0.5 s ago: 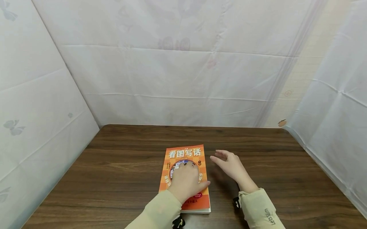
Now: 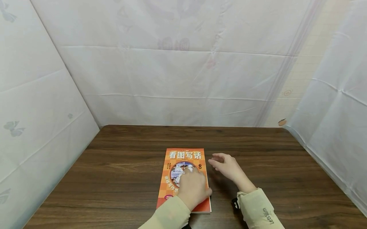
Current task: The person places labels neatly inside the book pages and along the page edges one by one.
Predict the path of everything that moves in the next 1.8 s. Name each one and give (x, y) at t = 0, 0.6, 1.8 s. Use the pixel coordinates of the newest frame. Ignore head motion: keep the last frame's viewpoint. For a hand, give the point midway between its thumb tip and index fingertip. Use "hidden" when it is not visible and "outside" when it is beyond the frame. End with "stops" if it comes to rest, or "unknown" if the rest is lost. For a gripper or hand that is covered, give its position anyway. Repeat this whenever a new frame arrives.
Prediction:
left hand: (200, 186) (200, 186) (192, 171)
right hand: (207, 159) (204, 163) (198, 168)

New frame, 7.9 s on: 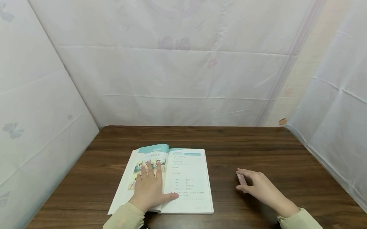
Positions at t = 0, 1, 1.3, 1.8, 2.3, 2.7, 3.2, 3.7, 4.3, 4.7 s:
pink sticky label: (241, 180) (241, 181) (241, 180) (241, 180) (242, 179) (243, 177) (242, 174) (241, 173) (242, 172) (243, 170)
right hand: (232, 180) (237, 188) (237, 187) (238, 181) (238, 178) (238, 177) (234, 176) (234, 175) (236, 174) (237, 172)

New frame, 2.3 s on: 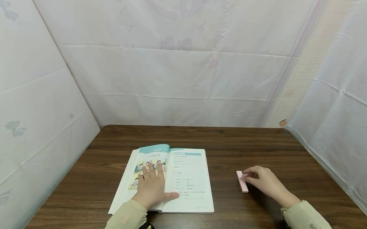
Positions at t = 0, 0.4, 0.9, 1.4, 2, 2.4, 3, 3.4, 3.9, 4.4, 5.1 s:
pink sticky label: (243, 179) (243, 178) (242, 174) (242, 173) (242, 172) (244, 171) (245, 171) (245, 171) (244, 169) (236, 169) (226, 176)
right hand: (239, 178) (238, 177) (234, 176) (234, 175) (236, 174) (238, 172) (239, 172) (239, 173) (237, 171) (230, 171) (221, 180)

